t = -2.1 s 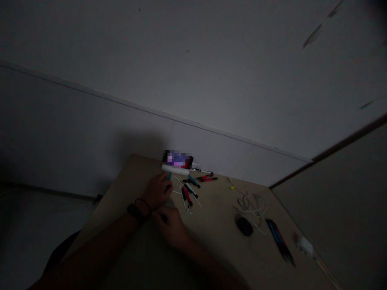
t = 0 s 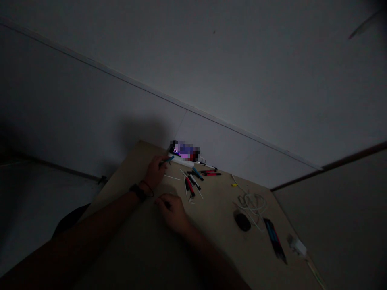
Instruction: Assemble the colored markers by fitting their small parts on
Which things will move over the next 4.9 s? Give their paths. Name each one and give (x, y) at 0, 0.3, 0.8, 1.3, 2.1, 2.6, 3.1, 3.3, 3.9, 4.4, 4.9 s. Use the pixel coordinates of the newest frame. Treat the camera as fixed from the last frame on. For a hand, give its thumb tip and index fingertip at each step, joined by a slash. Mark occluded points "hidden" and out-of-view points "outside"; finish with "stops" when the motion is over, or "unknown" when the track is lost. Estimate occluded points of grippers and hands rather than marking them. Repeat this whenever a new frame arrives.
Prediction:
blue pen barrel: (168, 160) (167, 160) (166, 161) (166, 161) (164, 156) (159, 154) (159, 155) (160, 155) (162, 155) stops
left hand: (165, 165)/(170, 159) (166, 164)/(169, 160) (168, 164)/(169, 161) (168, 164)/(170, 161) (166, 160)/(165, 158) (162, 158)/(162, 157) (163, 158)/(162, 156) (164, 158)/(162, 157) stops
right hand: (155, 200)/(154, 210) (155, 200)/(155, 211) (156, 201)/(156, 210) (156, 201)/(155, 210) (155, 201)/(155, 212) (155, 201)/(154, 211) (164, 194)/(163, 203) (175, 186)/(174, 189) (189, 183)/(183, 179) (194, 185)/(199, 192) (194, 203)/(192, 203)

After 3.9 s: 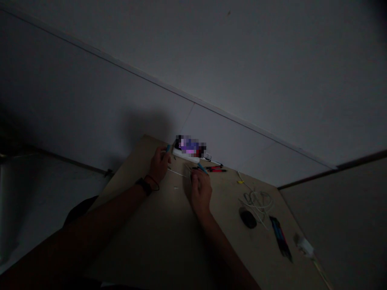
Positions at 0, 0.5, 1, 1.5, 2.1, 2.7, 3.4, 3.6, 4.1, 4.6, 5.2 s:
blue pen barrel: (168, 150) (169, 149) (169, 149) (172, 152) (183, 176) (182, 176) (185, 174) (186, 173) (187, 176) (181, 173) (167, 157)
left hand: (169, 153)/(168, 152) (170, 153)/(169, 152) (172, 154)/(170, 152) (173, 156)/(173, 150) (188, 179)/(188, 177) (186, 178)/(186, 177) (190, 178)/(190, 175) (188, 176)/(191, 173) (188, 178)/(191, 176) (184, 174)/(185, 174) (172, 159)/(171, 158)
right hand: (195, 178)/(189, 175) (200, 180)/(205, 188) (199, 198)/(197, 198) (198, 189)/(198, 189) (189, 180)/(188, 183) (190, 180)/(188, 181) (194, 178)/(191, 176) (194, 178)/(192, 176) (195, 178)/(192, 175) (187, 183)/(187, 169) (192, 180)/(186, 180)

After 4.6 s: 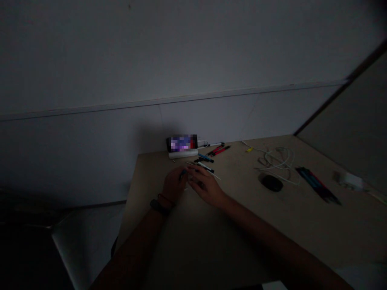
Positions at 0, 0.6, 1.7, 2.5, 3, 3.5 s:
blue pen barrel: (184, 174) (165, 166) (168, 169) (169, 169) (163, 167) hidden
thin white ink refill: (181, 174) (181, 174) (181, 174) (181, 180) (183, 181) (185, 186)
left hand: (187, 173)/(189, 172) (169, 165)/(169, 164) (172, 170)/(171, 174) (171, 171)/(171, 172) (171, 168)/(168, 173) (160, 161)/(166, 172)
right hand: (190, 181)/(184, 169) (193, 177)/(189, 179) (194, 174)/(190, 169) (189, 182)/(184, 179) (195, 181)/(189, 177) (197, 184)/(187, 180)

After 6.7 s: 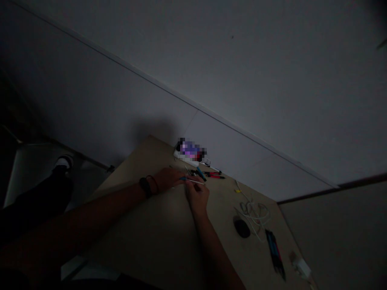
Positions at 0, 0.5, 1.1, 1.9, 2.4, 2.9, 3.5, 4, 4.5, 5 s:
blue pen barrel: (182, 178) (181, 180) (182, 179) (174, 165) (173, 169) (173, 168) (170, 159) stops
thin white ink refill: (194, 181) (190, 181) (189, 178) (179, 162) (172, 153) (174, 153) (175, 149) stops
left hand: (187, 182)/(185, 181) (187, 184)/(183, 182) (188, 182)/(183, 180) (181, 163)/(179, 172) (177, 157)/(178, 167) stops
right hand: (188, 181)/(185, 181) (187, 181)/(183, 185) (190, 181)/(185, 184) (185, 181)/(182, 177) (172, 189)/(168, 191) (172, 189)/(171, 191) (178, 187)/(171, 183) (195, 179)/(192, 178) (195, 176)/(194, 176) (192, 171)/(192, 171)

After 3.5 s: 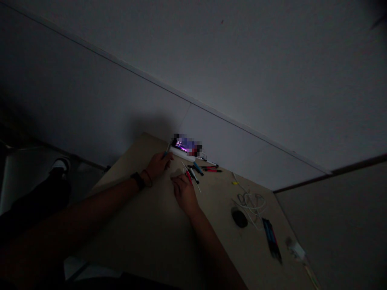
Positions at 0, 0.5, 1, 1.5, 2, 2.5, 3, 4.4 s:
right hand: (175, 183)/(167, 180) (192, 174)/(189, 174) (192, 171)/(190, 171) (189, 166)/(189, 167) (188, 163)/(188, 165) (177, 144)/(179, 147) (176, 144)/(178, 147) (202, 166)/(203, 167)

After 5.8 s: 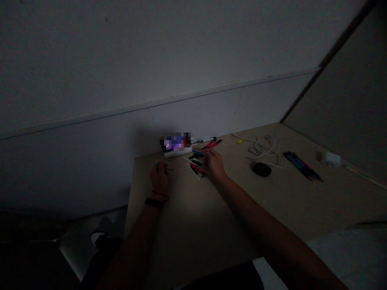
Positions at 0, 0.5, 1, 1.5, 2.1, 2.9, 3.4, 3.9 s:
blue pen barrel: (158, 168) (160, 166) (168, 167) (169, 167) (169, 167) (177, 171) stops
thin white ink refill: hidden hidden (170, 157) (171, 158) (171, 158) (183, 164) stops
red pen with black grip: (197, 168) (195, 166) (190, 166) (185, 169) (185, 166) (192, 166) stops
left hand: (162, 159)/(167, 167) (164, 159)/(169, 167) (173, 162)/(176, 169) (175, 163)/(175, 175) (174, 162)/(175, 175) (183, 167)/(183, 175) stops
right hand: (203, 150)/(200, 153) (195, 172)/(198, 172) (189, 169)/(188, 169) (183, 172)/(182, 171) (183, 166)/(184, 168) (194, 154)/(192, 151) stops

